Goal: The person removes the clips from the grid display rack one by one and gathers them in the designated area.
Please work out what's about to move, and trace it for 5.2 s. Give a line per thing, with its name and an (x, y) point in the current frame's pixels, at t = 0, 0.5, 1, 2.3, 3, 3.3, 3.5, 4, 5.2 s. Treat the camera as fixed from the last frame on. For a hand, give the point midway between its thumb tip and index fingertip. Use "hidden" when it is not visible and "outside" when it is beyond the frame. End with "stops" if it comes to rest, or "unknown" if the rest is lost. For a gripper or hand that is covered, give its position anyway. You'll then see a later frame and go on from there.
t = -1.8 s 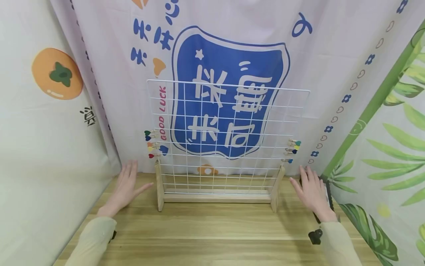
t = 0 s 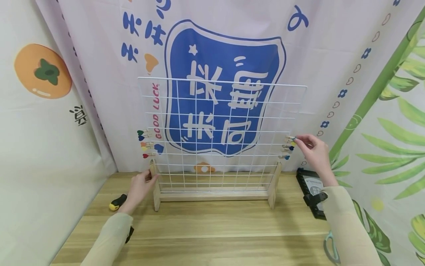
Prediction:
wooden clip with teal heart: (292, 138) (292, 139) (296, 137) (272, 194) (251, 214) stops
right hand: (290, 138) (291, 138) (295, 137) (269, 194) (247, 211) (246, 213) (246, 213) (265, 179) (289, 142)

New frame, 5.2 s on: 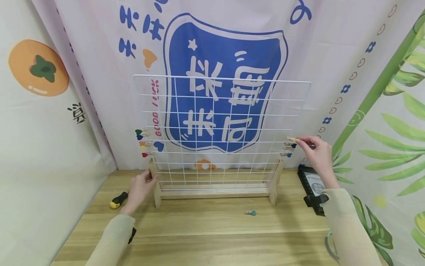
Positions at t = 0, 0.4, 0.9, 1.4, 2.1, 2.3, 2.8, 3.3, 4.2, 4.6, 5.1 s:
wooden clip with yellow heart: (293, 140) (299, 140) (284, 173) (267, 209) (264, 212) stops
wooden clip with navy heart: (291, 146) (291, 146) (291, 146) (291, 146) (291, 146) (291, 146) (291, 146) (290, 145) (285, 171) (265, 204) (252, 221)
right hand: (291, 140) (298, 142) (282, 175) (265, 206) (263, 209) (270, 196) (291, 146) (290, 146) (284, 172) (261, 204) (249, 219)

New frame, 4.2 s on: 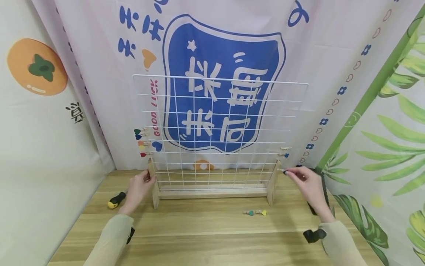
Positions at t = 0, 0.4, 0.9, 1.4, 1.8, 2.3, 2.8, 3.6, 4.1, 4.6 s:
wooden clip with navy heart: (282, 171) (263, 204) (249, 220) stops
wooden clip with white heart: (286, 149) (286, 149) (286, 149) (286, 149) (286, 149) (286, 149) (286, 150) (291, 158) (273, 198) (264, 219)
right hand: (281, 172) (259, 204) (246, 218) (246, 218) (264, 187) (286, 151) (285, 151) (290, 161) (271, 198) (261, 217)

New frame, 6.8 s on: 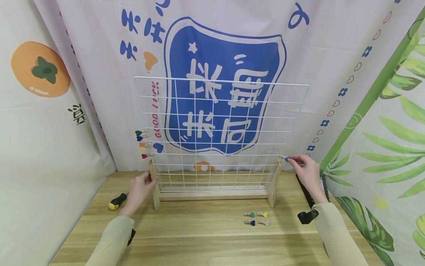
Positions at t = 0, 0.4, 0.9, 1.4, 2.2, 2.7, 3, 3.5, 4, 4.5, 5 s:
wooden clip with bright blue heart: (285, 158) (287, 158) (284, 179) (266, 224) (260, 234) stops
left hand: (150, 177) (150, 177) (150, 177) (150, 177) (150, 178) (150, 178) (150, 177) (150, 178) (150, 177) (141, 166) (127, 134)
right hand: (283, 159) (286, 159) (282, 181) (263, 223) (257, 232) (263, 215) (274, 192) (273, 168) (271, 168) stops

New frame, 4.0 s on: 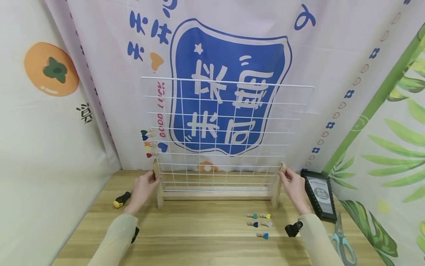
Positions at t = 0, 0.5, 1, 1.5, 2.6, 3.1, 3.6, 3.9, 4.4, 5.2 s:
wooden clip with dark green heart: (146, 132) (146, 132) (146, 132) (147, 131) (144, 139) (178, 182) (191, 209) (194, 213) stops
left hand: (154, 176) (146, 164) (133, 133) (137, 131) (133, 140) (169, 182) (184, 207) (187, 211) (186, 214) (169, 187)

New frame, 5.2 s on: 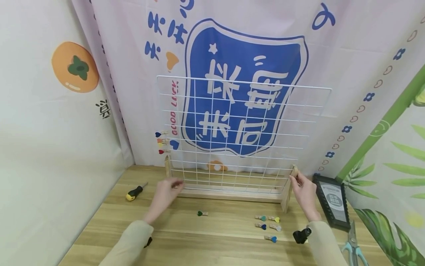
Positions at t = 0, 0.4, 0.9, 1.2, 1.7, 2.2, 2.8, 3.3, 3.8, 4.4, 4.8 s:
wooden clip with navy heart: (161, 134) (161, 134) (161, 134) (162, 134) (160, 134) (153, 138) (169, 175) (180, 199) (186, 211) stops
left hand: (179, 183) (154, 151) (151, 133) (153, 133) (150, 134) (144, 139) (159, 176) (172, 199) (178, 210) (180, 213) (178, 210)

